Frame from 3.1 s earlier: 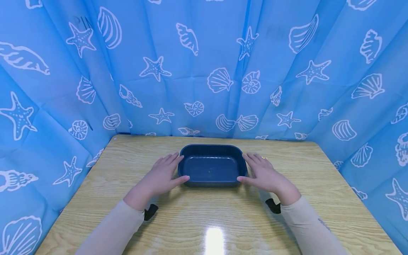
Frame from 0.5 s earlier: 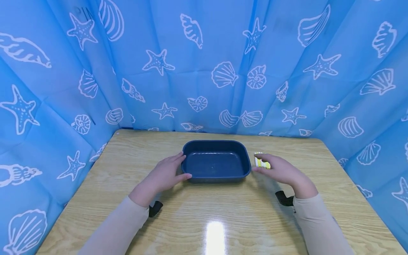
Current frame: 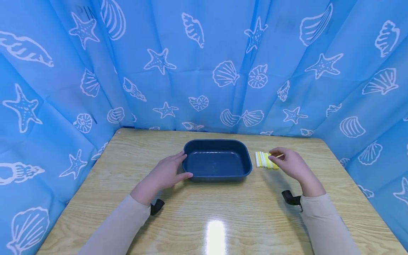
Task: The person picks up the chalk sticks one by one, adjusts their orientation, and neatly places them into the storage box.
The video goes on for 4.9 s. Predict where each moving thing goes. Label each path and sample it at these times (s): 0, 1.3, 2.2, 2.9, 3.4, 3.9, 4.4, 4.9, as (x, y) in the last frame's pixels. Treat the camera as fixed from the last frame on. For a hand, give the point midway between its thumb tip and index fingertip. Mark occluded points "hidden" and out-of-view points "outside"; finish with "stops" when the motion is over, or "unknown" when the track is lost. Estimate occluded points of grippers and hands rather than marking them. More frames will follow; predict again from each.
yellow chalk stick: (275, 164) (275, 164) (275, 161) (276, 160) (273, 151) (258, 143) (235, 144) (213, 146)
right hand: (268, 155) (274, 159) (275, 160) (276, 158) (272, 150) (259, 143) (236, 143) (212, 144)

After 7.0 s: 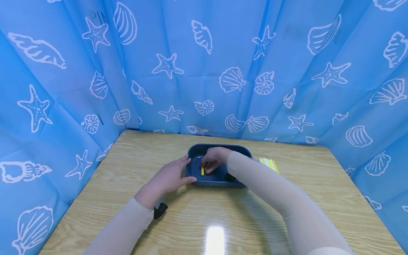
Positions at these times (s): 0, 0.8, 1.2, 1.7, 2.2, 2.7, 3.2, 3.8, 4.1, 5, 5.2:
right hand: (200, 167) (207, 160) (214, 158) (229, 157) (247, 159) (261, 162) (271, 163) (276, 164) stops

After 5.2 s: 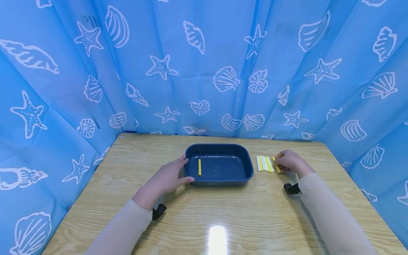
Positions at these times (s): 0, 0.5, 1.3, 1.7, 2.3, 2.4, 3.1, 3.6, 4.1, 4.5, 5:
yellow chalk stick: (277, 165) (272, 155) (234, 145) (219, 147) (207, 159) (206, 160) (204, 166) stops
right hand: (274, 162) (270, 153) (233, 143) (218, 145) (204, 159) (204, 160) (201, 166) (201, 166) (212, 153) (227, 149) (243, 148)

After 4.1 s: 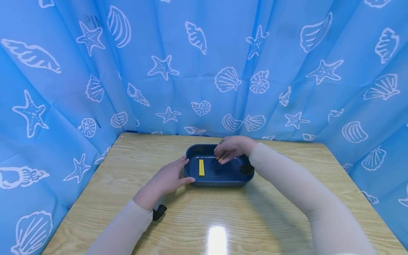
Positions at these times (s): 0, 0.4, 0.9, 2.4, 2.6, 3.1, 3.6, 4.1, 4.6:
right hand: (213, 153) (228, 149) (243, 149) (273, 163) (273, 163) (270, 162) (270, 163) (272, 164) (274, 161)

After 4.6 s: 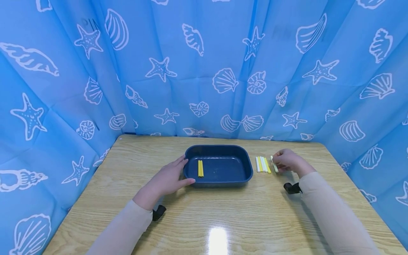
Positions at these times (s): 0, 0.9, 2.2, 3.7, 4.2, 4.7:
pale yellow-green chalk stick: (274, 164) (262, 149) (220, 149) (206, 167) stops
right hand: (272, 161) (258, 147) (218, 147) (203, 167) (204, 165) (209, 161)

